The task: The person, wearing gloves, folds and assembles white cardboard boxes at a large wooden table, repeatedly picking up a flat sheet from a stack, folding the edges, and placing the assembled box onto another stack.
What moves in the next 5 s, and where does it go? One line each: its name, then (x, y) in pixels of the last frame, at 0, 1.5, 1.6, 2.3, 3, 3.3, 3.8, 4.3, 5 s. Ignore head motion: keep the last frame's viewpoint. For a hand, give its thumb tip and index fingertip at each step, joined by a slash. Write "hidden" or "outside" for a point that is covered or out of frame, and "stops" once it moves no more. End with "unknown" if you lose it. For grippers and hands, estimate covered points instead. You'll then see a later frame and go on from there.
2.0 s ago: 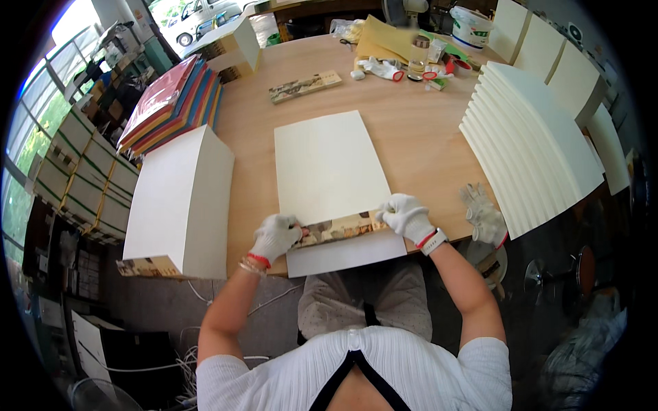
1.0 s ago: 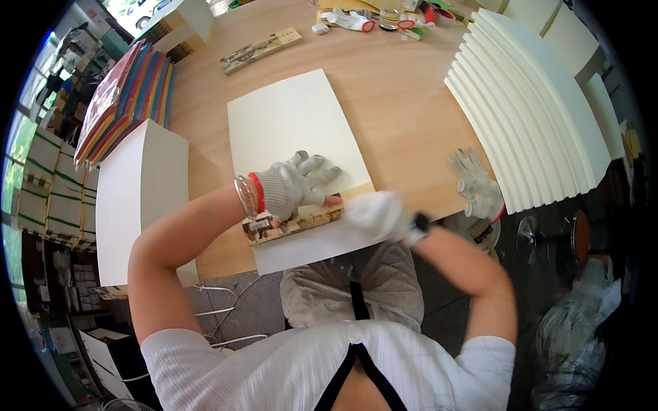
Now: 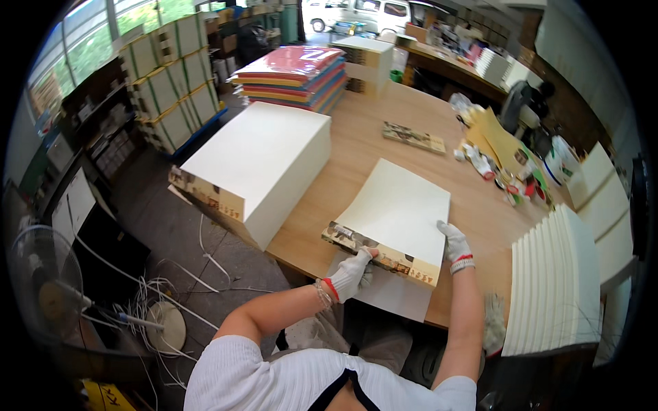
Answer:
white paper pad: (396, 218) (253, 162) (248, 164) (265, 141) stops
white paper pad: (582, 272) (582, 272) (582, 272) (582, 272) (582, 281) (580, 269) (582, 259) (419, 232) (393, 228)
printed paper header strip: (380, 256) (215, 211) (210, 214) hidden hidden hidden (201, 186) stops
left hand: (371, 247)/(370, 258) (162, 184)/(172, 181) (159, 187)/(169, 182) (216, 199)/(221, 178) (578, 278)/(574, 310) (589, 264)/(581, 281) (571, 239)/(573, 240) (379, 219)/(388, 215) (350, 221)/(345, 220)
right hand: (440, 220)/(431, 219) (341, 108)/(329, 112) (338, 108)/(322, 114) (455, 211)/(448, 207) (520, 323)/(531, 323) (530, 321)/(533, 328) (531, 326)/(538, 320) (466, 266)/(460, 262) (430, 257)/(428, 255)

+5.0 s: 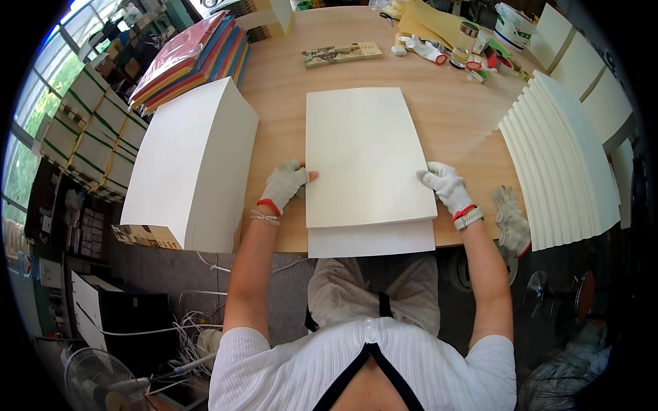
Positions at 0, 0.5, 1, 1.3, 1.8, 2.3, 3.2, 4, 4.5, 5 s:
white paper pad: (365, 156) (368, 160) (368, 155) (372, 154) (370, 151) (371, 145) (379, 150) (344, 147) (139, 184) (165, 154)
printed paper header strip: (371, 239) (371, 239) (372, 241) (372, 236) (351, 210) (368, 216) (357, 208) (346, 186) (172, 208) (178, 207)
left hand: (314, 172)/(309, 172) (312, 244)/(301, 217) (327, 252)/(337, 210) (324, 236)/(332, 215) (320, 211)/(314, 202) (350, 201)/(395, 203) (345, 203)/(381, 194) (337, 199)/(336, 206) (142, 218)/(116, 224) (135, 222)/(133, 217)
right hand: (419, 173)/(416, 170) (415, 176)/(417, 175) (422, 199)/(422, 199) (423, 213)/(415, 206) (404, 205)/(412, 202) (334, 229)/(335, 226) (420, 182)/(427, 188) (403, 128)/(394, 123) (206, 114)/(217, 114) (251, 122)/(250, 122)

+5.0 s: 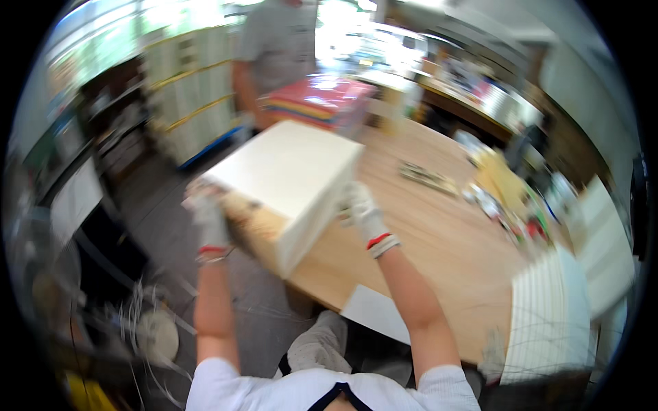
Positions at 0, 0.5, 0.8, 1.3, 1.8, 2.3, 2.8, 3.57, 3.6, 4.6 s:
white paper pad: (574, 303) (574, 303) (585, 321) (587, 323) (587, 318) (585, 308) (520, 286) (409, 260) stops
left hand: (204, 193)/(203, 188) (503, 283)/(508, 277) (563, 310)/(556, 324) (560, 319)/(556, 325) (560, 328)/(559, 314) (570, 292)/(570, 295) (475, 261)/(479, 270) (362, 253)/(354, 254) (361, 254)/(353, 254) (377, 350)/(391, 338)
right hand: (348, 192)/(343, 190) (518, 335)/(527, 331) (520, 371)/(520, 371) (520, 382)/(524, 379) (544, 368)/(545, 369) (551, 358)/(550, 362) (521, 329)/(507, 320) (437, 281)/(433, 286) (437, 282)/(433, 286) (431, 286)/(434, 291)

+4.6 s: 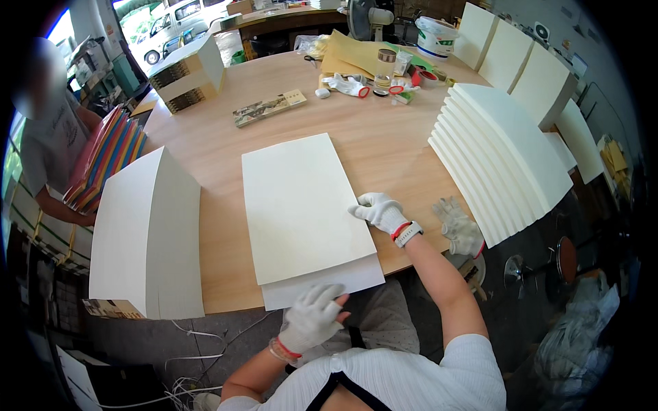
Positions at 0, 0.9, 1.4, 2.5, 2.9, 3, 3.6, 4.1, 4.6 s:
printed paper header strip: (324, 281) (324, 281) (324, 281) (309, 262) (309, 255) (307, 254) (316, 258) (314, 256) (312, 243)
left hand: (336, 312)/(338, 295) (266, 296)/(249, 272) (267, 298)/(249, 272) (268, 268)/(261, 271) (269, 259)/(262, 237) (275, 253)/(298, 224) (297, 250)/(336, 248) (283, 264)/(328, 242) (299, 264)/(317, 266)
right hand: (348, 208)/(357, 208) (352, 209)/(359, 210) (354, 210)/(358, 208) (347, 250)/(350, 244) (347, 238)/(350, 234) (349, 233)/(352, 224) (265, 286)/(267, 283) (388, 226)/(388, 223) (349, 200)/(342, 207)

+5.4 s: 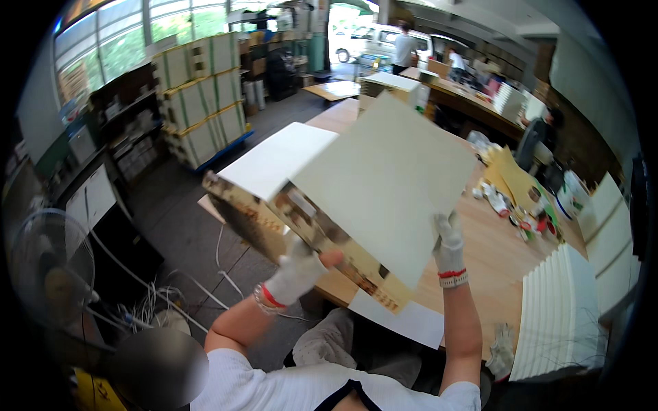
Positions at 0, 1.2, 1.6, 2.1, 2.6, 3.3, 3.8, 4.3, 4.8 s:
white paper pad: (382, 195) (292, 175) (299, 172) (338, 168) stops
white paper pad: (584, 300) (584, 300) (584, 300) (584, 300) (584, 323) (583, 302) (570, 303) (423, 263) (419, 263)
printed paper header strip: (339, 250) (248, 220) (246, 216) hidden hidden hidden (256, 196) stops
left hand: (342, 253)/(326, 220) (192, 183)/(206, 182) (195, 184)/(204, 179) (462, 288)/(465, 279) (574, 306)/(568, 334) (574, 301)/(574, 304) (551, 266)/(551, 273) (384, 255)/(390, 250) (375, 258)/(369, 250)
right hand: (439, 214)/(435, 203) (375, 137)/(365, 141) (385, 144)/(375, 143) (526, 336)/(530, 331) (517, 359)/(531, 354) (531, 351)/(531, 357) (539, 356)/(533, 340) (454, 296)/(450, 297) (451, 293)/(449, 290)

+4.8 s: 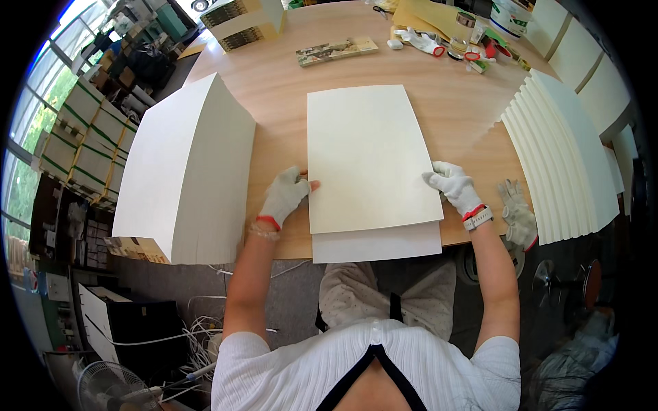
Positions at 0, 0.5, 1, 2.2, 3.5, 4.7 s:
white paper pad: (368, 159) (371, 162) (372, 158) (366, 144) (372, 149) (153, 171)
printed paper header strip: (376, 244) (376, 244) (381, 241) (362, 213) (375, 208) (162, 223)
left hand: (315, 184)/(305, 178) (314, 250)/(302, 221) (335, 260)/(338, 210) (343, 205)/(390, 198) (363, 223)/(362, 203) (138, 228)/(114, 236)
right hand: (425, 174)/(421, 170) (424, 179)/(424, 179) (423, 199)/(424, 199) (409, 197)/(415, 194) (416, 168)/(423, 175) (191, 110)/(209, 113)

